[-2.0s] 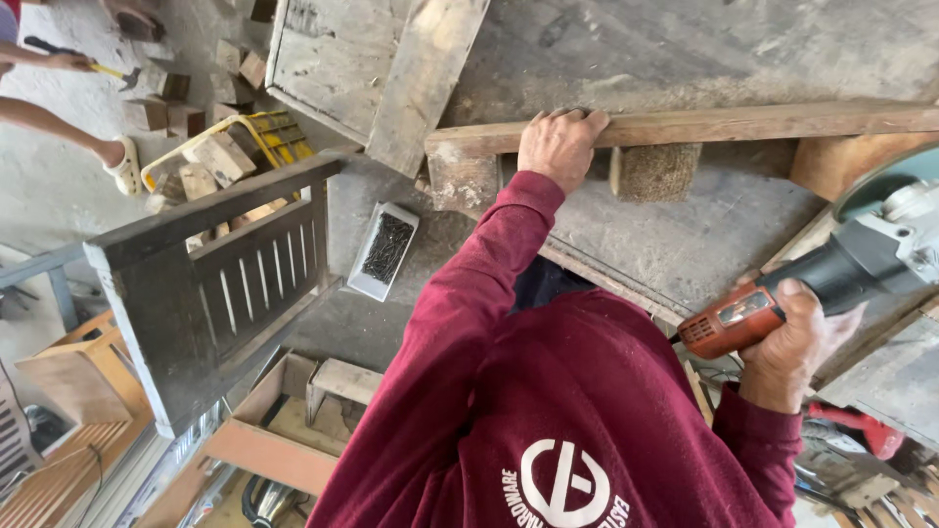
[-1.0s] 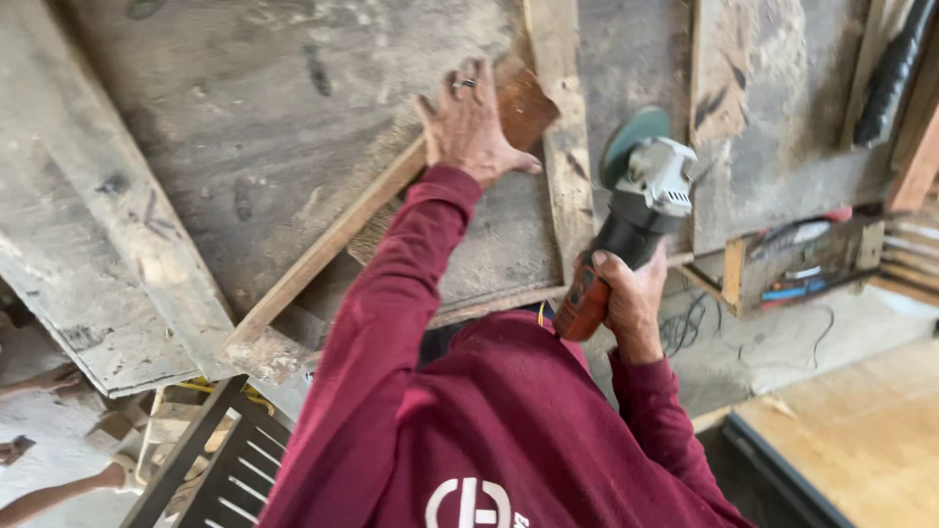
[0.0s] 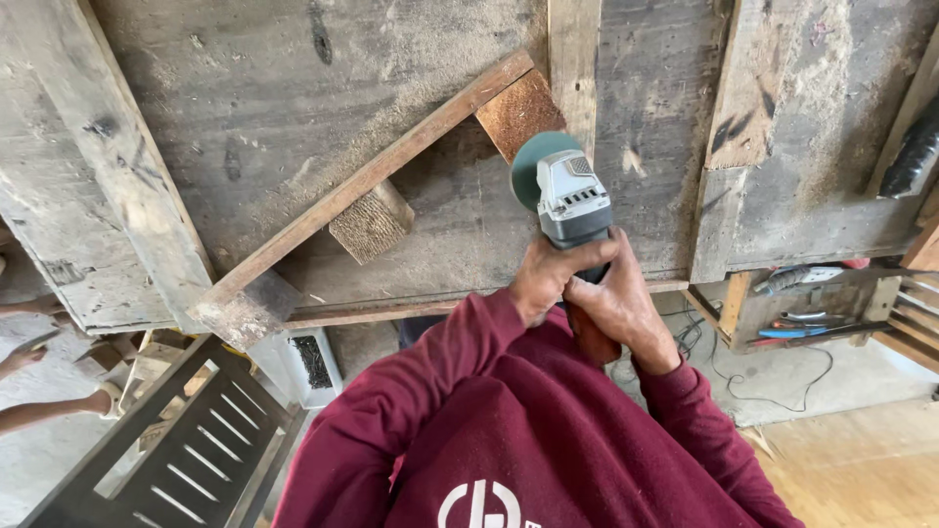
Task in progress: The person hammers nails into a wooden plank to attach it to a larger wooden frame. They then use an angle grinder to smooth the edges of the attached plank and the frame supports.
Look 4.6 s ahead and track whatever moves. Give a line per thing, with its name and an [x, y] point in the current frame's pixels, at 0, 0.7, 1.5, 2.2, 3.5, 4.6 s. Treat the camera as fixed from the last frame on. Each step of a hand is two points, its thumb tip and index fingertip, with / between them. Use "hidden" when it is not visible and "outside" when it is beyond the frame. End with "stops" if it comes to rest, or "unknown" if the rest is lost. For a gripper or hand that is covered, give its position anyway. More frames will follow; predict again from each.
angle grinder with green disc: [575, 223] [558, 202] [551, 189] [518, 175] [535, 181] [521, 197]
left hand: [597, 250]/[596, 235] [587, 222]/[587, 209] [577, 198]/[578, 188] [545, 186]/[553, 168] [557, 199]/[562, 176] [549, 210]/[549, 198]
right hand: [565, 279]/[587, 230] [556, 282]/[595, 205] [547, 258]/[586, 184] [535, 246]/[565, 161] [544, 253]/[578, 172] [536, 275]/[560, 191]

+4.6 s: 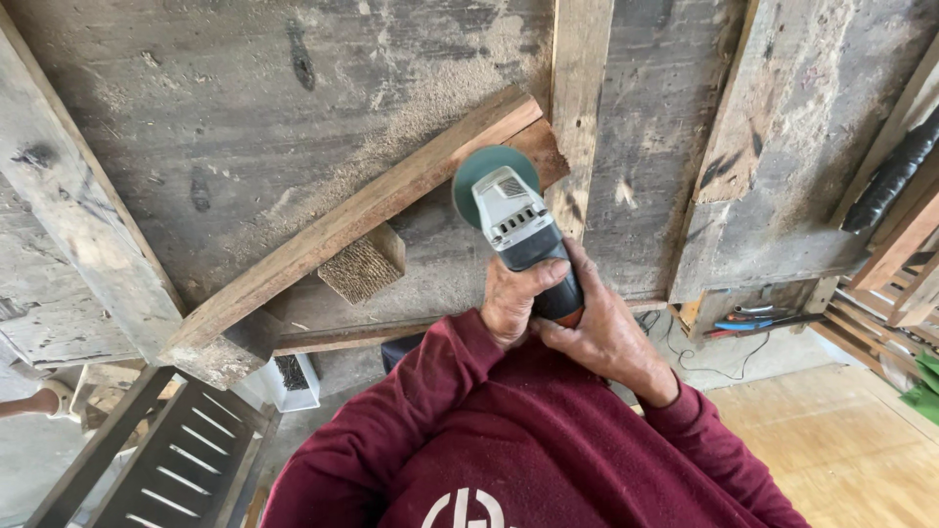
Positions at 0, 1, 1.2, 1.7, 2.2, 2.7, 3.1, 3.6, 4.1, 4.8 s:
angle grinder with green disc: [528, 241] [551, 264] [553, 266] [564, 265] [590, 239] [593, 248] [598, 232] [576, 260] [583, 272] [567, 268]
left hand: [562, 265]/[559, 243] [579, 293]/[578, 268] [580, 291]/[580, 266] [594, 297]/[592, 274] [626, 266]/[620, 247] [629, 267]/[621, 243] [634, 268]/[629, 249] [606, 287]/[603, 263] [615, 301]/[610, 265] [601, 303]/[598, 267]
right hand: [543, 326]/[570, 232] [551, 344]/[590, 255] [552, 344]/[590, 254] [567, 349]/[601, 262] [591, 324]/[630, 238] [593, 324]/[627, 236] [598, 321]/[631, 239] [572, 338]/[614, 252] [585, 344]/[618, 259] [573, 347]/[614, 260]

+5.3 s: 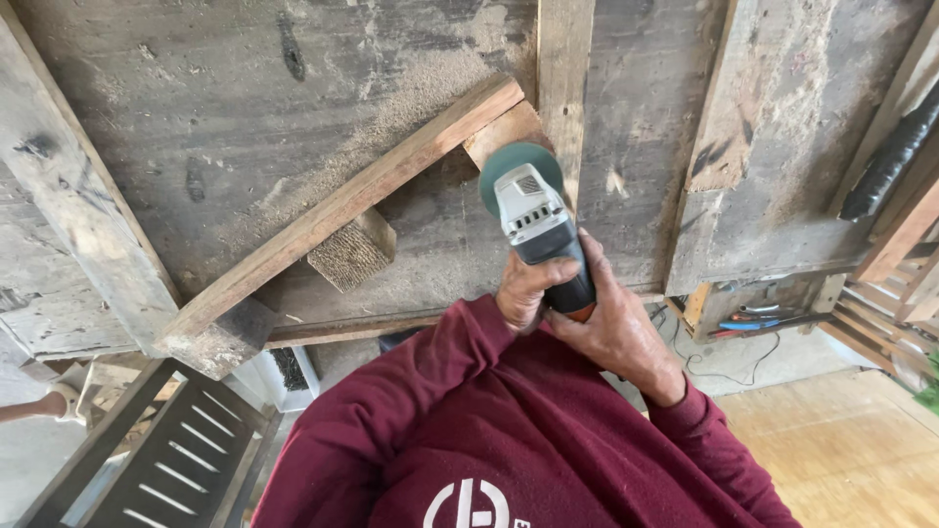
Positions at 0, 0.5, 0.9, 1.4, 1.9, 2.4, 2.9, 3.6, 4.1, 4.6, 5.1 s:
angle grinder with green disc: [541, 238] [534, 228] [571, 241] [557, 257] [438, 275] [431, 264] [501, 230] [528, 222] [448, 259] [351, 325] [363, 314]
left hand: [580, 262]/[580, 233] [566, 258]/[568, 230] [598, 280]/[599, 248] [586, 285]/[586, 253] [469, 303]/[474, 258] [455, 293]/[465, 249] [525, 264]/[533, 225] [556, 257]/[565, 218] [476, 289]/[483, 245] [368, 352]/[385, 304] [383, 340]/[395, 295]
right hand: [555, 312]/[594, 223] [548, 312]/[580, 222] [568, 318]/[610, 237] [559, 328]/[599, 245] [478, 352]/[486, 255] [469, 342]/[477, 247] [513, 317]/[543, 219] [542, 303]/[578, 208] [484, 338]/[494, 244] [402, 388]/[382, 304] [403, 381]/[397, 294]

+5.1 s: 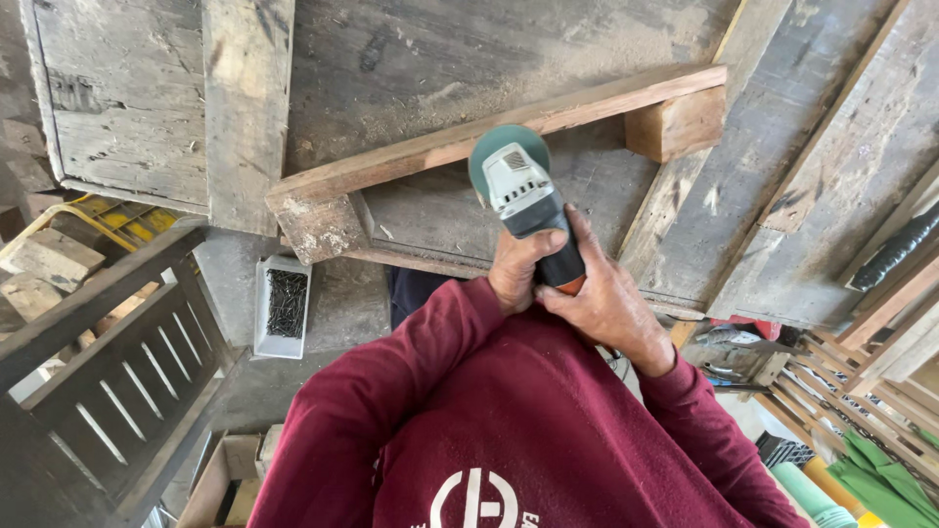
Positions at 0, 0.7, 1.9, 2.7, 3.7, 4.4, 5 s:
angle grinder with green disc: [530, 211] [633, 176] [431, 234] [558, 242] [579, 233] [576, 240] [565, 237]
left hand: [557, 235]/[560, 208] [656, 209]/[657, 192] [451, 259]/[467, 222] [585, 268]/[588, 245] [612, 266]/[611, 250] [605, 270]/[603, 251] [595, 260]/[591, 237]
right hand: [540, 292]/[575, 203] [615, 262]/[673, 181] [462, 311]/[474, 215] [570, 319]/[598, 232] [583, 315]/[616, 238] [575, 320]/[612, 242] [563, 310]/[597, 227]

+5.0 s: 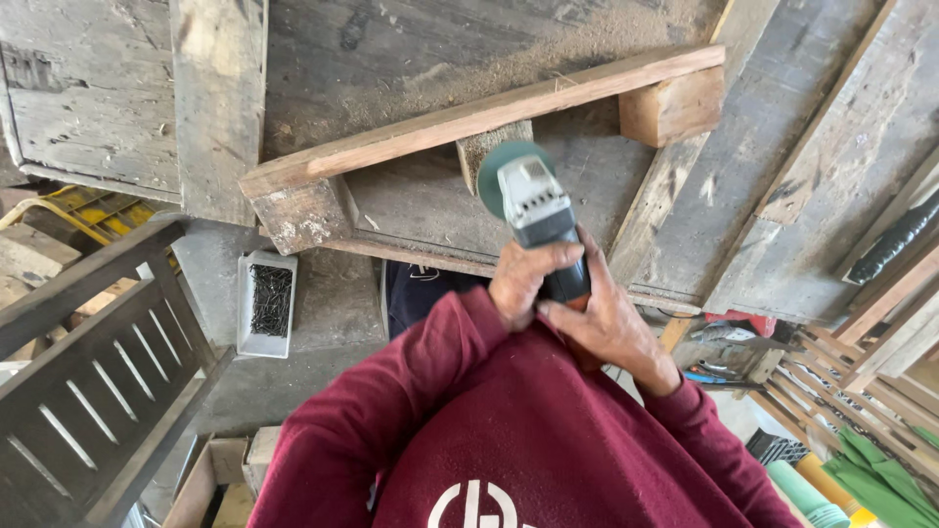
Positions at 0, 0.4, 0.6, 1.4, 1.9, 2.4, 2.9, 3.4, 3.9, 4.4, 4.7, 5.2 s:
angle grinder with green disc: [544, 224] [525, 244] [518, 245] [544, 245] [569, 240] [522, 262] [574, 256] [520, 254] [549, 257] [539, 273] [564, 243] [572, 202]
left hand: [574, 248]/[571, 224] [554, 259]/[553, 233] [547, 261]/[547, 239] [573, 274]/[573, 254] [594, 271]/[592, 247] [549, 288]/[548, 261] [603, 285]/[602, 260] [552, 279]/[553, 250] [577, 287]/[576, 255] [567, 299]/[566, 267] [590, 276]/[591, 247] [599, 232]/[604, 210]
right hand: [542, 302]/[578, 215] [532, 314]/[562, 228] [527, 318]/[554, 229] [548, 327]/[581, 244] [567, 323]/[606, 236] [539, 336]/[561, 248] [575, 331]/[614, 249] [542, 335]/[571, 245] [552, 333]/[586, 250] [553, 342]/[582, 258] [568, 330]/[602, 241] [568, 297]/[613, 205]

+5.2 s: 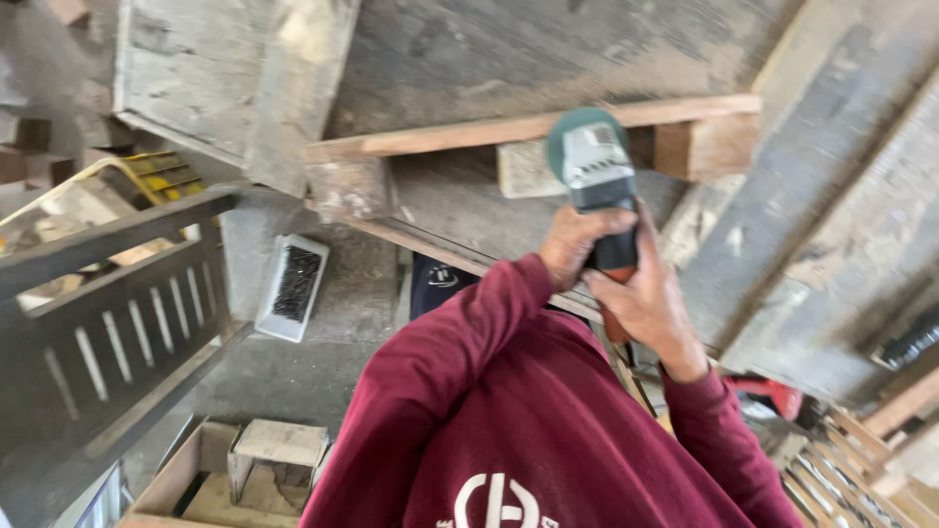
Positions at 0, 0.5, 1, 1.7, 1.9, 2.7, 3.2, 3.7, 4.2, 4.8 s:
angle grinder with green disc: [602, 189] [427, 197] [334, 200] [457, 201] [479, 195] [371, 200] [398, 202] [405, 234] [407, 220] [407, 226]
left hand: [624, 216]/[629, 205] [444, 218]/[459, 199] [352, 215]/[376, 197] [474, 222]/[489, 205] [494, 218]/[509, 203] [388, 217]/[410, 198] [414, 223]/[431, 205] [415, 238]/[429, 220] [428, 247]/[441, 234] [419, 244]/[435, 226]
right hand: [588, 275]/[638, 195] [440, 280]/[469, 191] [365, 280]/[371, 185] [461, 279]/[494, 194] [470, 273]/[507, 191] [398, 278]/[404, 183] [425, 281]/[437, 192] [429, 300]/[435, 213] [436, 300]/[443, 219] [437, 299]/[437, 216]

